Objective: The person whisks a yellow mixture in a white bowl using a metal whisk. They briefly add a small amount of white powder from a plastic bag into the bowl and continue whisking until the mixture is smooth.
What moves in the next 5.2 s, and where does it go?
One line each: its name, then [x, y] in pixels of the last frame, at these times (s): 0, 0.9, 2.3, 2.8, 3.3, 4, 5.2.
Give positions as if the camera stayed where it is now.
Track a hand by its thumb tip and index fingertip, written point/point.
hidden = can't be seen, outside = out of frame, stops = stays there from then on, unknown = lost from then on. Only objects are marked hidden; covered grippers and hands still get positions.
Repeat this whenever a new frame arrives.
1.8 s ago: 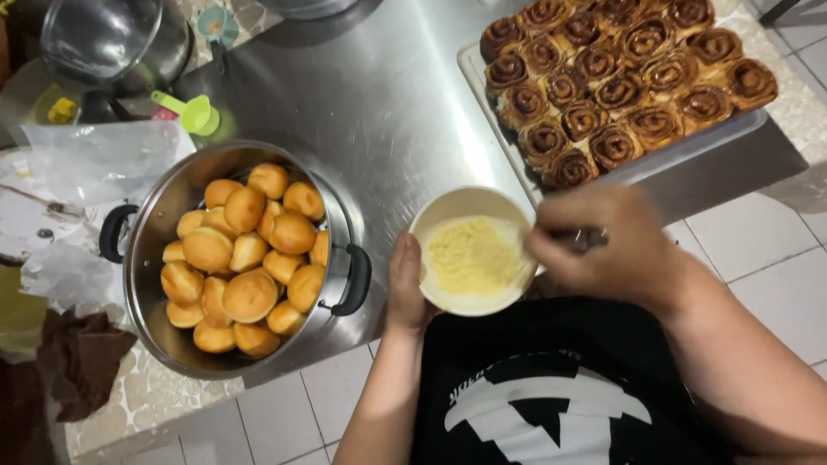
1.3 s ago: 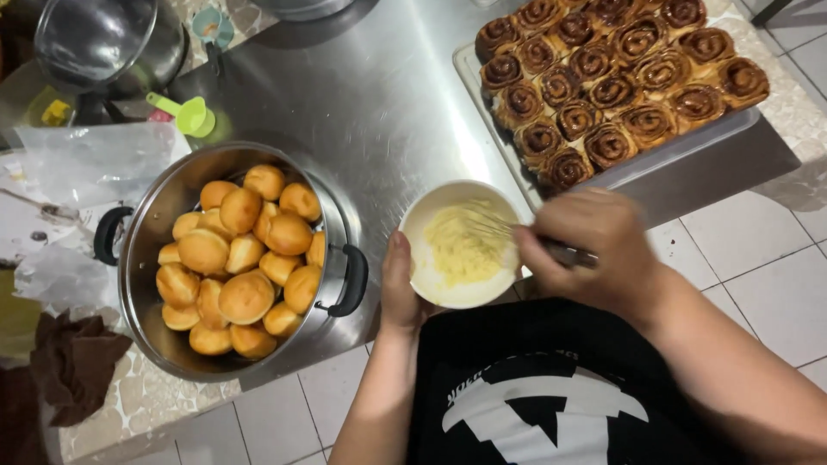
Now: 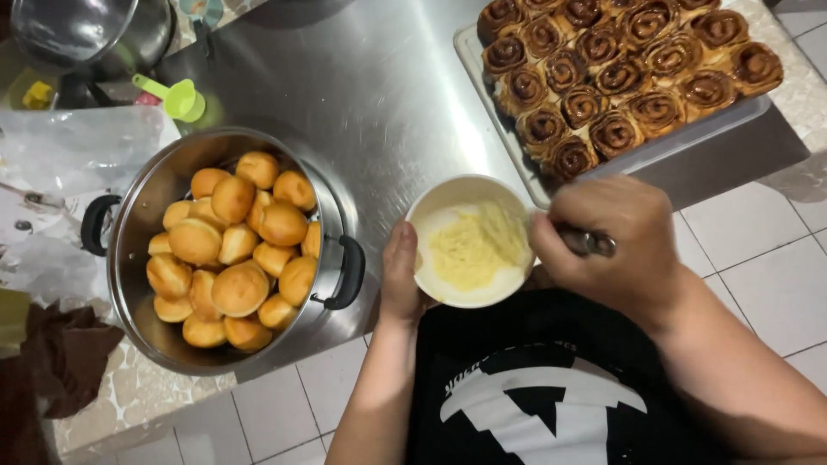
metal whisk: [543, 234] [541, 250] [525, 228] [550, 249] [514, 263] [532, 266] [523, 223]
right hand: [529, 213]/[563, 243] [518, 254]/[540, 259] [507, 231]/[517, 236] [536, 240]/[563, 267] [501, 264]/[517, 273] [519, 259]/[538, 272] [510, 221]/[530, 242]

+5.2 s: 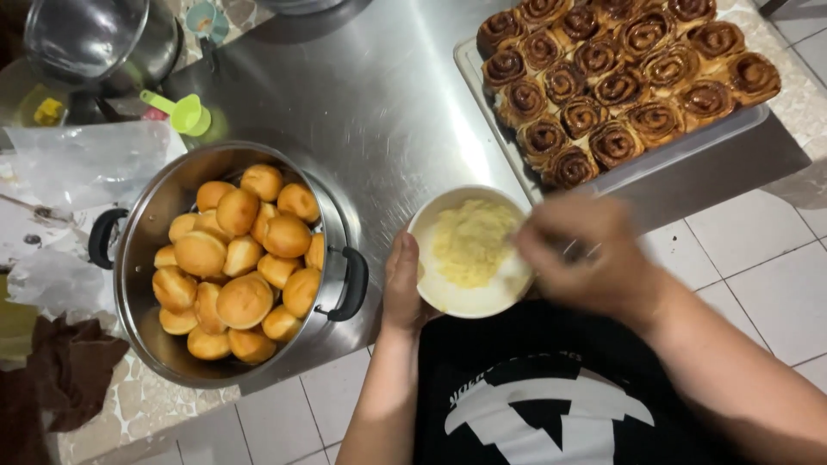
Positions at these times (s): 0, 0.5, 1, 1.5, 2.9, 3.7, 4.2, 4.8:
metal whisk: [525, 236] [524, 233] [535, 230] [537, 226] [541, 229] [553, 237] [540, 251] [537, 279]
left hand: [413, 228]/[433, 206] [409, 231]/[430, 208] [412, 230]/[434, 212] [407, 238]/[429, 226] [410, 233]/[432, 217] stops
right hand: [511, 235]/[532, 256] [514, 229]/[536, 254] [516, 223]/[540, 245] [531, 205]/[555, 237] [530, 220]/[538, 232] [545, 229]/[561, 246] [528, 249]/[558, 264] [530, 269]/[561, 291]

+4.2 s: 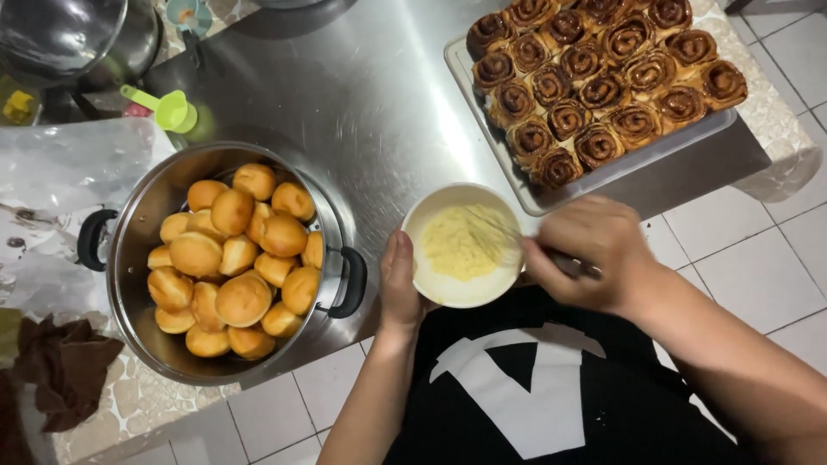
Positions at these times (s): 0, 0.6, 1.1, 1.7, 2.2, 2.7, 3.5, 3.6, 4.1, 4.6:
metal whisk: [530, 245] [527, 271] [507, 269] [520, 271] [525, 239] [543, 219] [530, 260] [535, 219] [528, 253] [498, 254]
right hand: [519, 243]/[546, 257] [521, 262]/[549, 282] [502, 272]/[525, 282] [511, 270]/[537, 285] [513, 243]/[527, 256] [532, 208]/[548, 220] [519, 259]/[545, 269] [525, 205]/[545, 224] [516, 249]/[537, 253] [487, 267]/[506, 271]

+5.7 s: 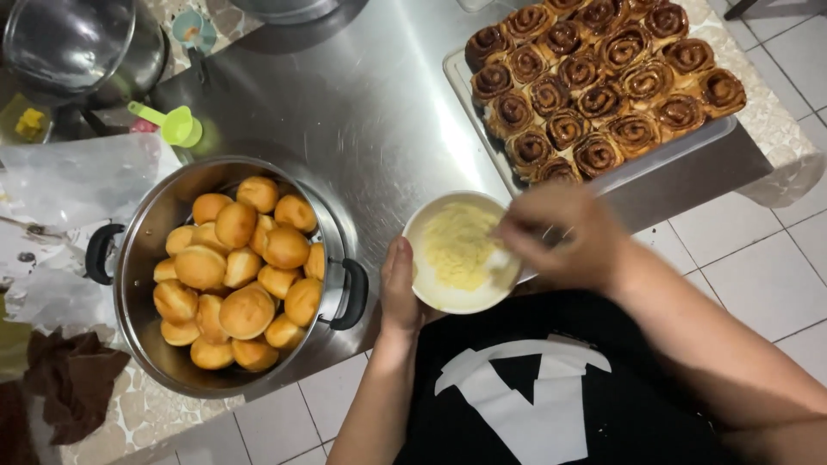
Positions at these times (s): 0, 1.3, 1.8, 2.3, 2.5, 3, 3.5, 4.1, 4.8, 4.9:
white bowl: [461, 253] [462, 256] [463, 258] [463, 257] [468, 257] [467, 259] [466, 255] [468, 259] [464, 281] [464, 281]
metal whisk: [507, 231] [512, 286] [528, 279] [504, 265] [523, 230] [536, 255] [567, 249] [527, 290] [546, 316] [547, 284]
left hand: [403, 235]/[424, 220] [402, 238]/[423, 223] [402, 238]/[426, 221] [404, 238]/[425, 224] [406, 238]/[427, 222] [405, 236]/[428, 218] [404, 241]/[425, 222] [410, 240]/[425, 224] [404, 260]/[416, 247] [401, 260]/[414, 248]
right hand: [493, 232]/[509, 243] [498, 284]/[523, 292] [512, 267]/[546, 285] [495, 277]/[517, 284] [515, 220]/[536, 235] [518, 251]/[542, 262] [578, 236]/[595, 257] [517, 282]/[533, 293] [545, 299]/[558, 315] [547, 271]/[557, 286]

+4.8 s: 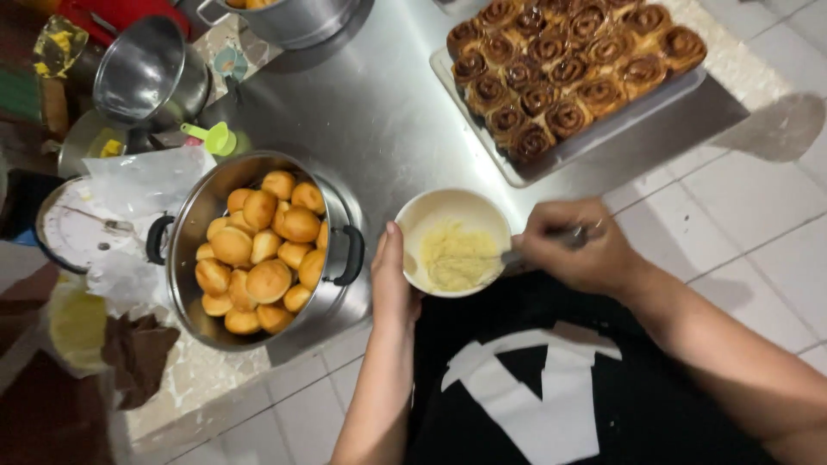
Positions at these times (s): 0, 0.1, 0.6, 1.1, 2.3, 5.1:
white bowl: [452, 243] [455, 244] [462, 240] [462, 237] [421, 180] [410, 151]
metal whisk: [514, 254] [516, 227] [536, 228] [523, 242] [457, 178] [433, 140]
clear plastic bag of white powder: [145, 183] [145, 183] [145, 183] [145, 183] [145, 183] [358, 54]
left hand: [394, 223]/[409, 217] [392, 224]/[409, 219] [399, 221]/[412, 221] [399, 217]/[412, 218] [362, 190]/[379, 188] [305, 28]/[278, 11]
right hand: [513, 239]/[525, 253] [514, 215]/[524, 228] [519, 227]/[534, 238] [513, 230]/[530, 241] [534, 218]/[540, 145] [479, 113]/[452, 118]

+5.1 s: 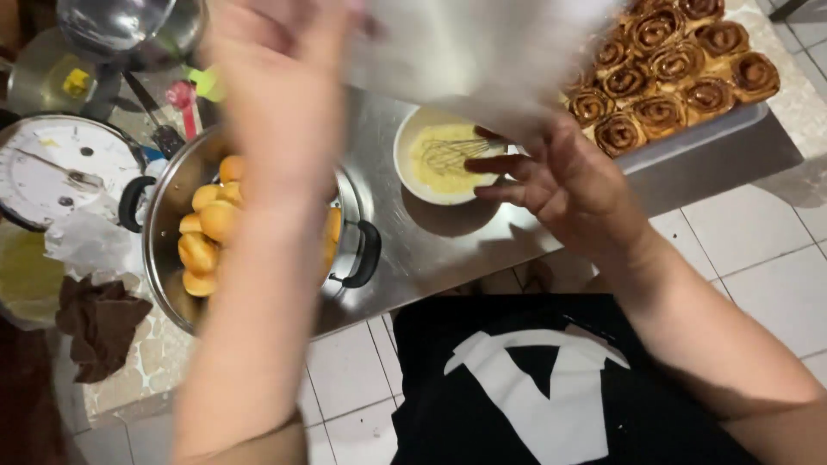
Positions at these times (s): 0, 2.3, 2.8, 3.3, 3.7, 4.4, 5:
white bowl: [450, 152] [450, 152] [450, 152] [450, 152] [451, 153] [462, 147] [474, 162]
metal whisk: [488, 150] [488, 150] [500, 145] [509, 167] [484, 166] [515, 170] [529, 169]
clear plastic bag of white powder: [459, 54] hidden [126, 118] [131, 139] stops
right hand: [564, 138]/[521, 133] [534, 173]/[541, 161] [520, 141]/[540, 129] [494, 156]/[506, 157] [483, 158]/[494, 161] [514, 158]/[533, 172] [515, 164]/[534, 176]

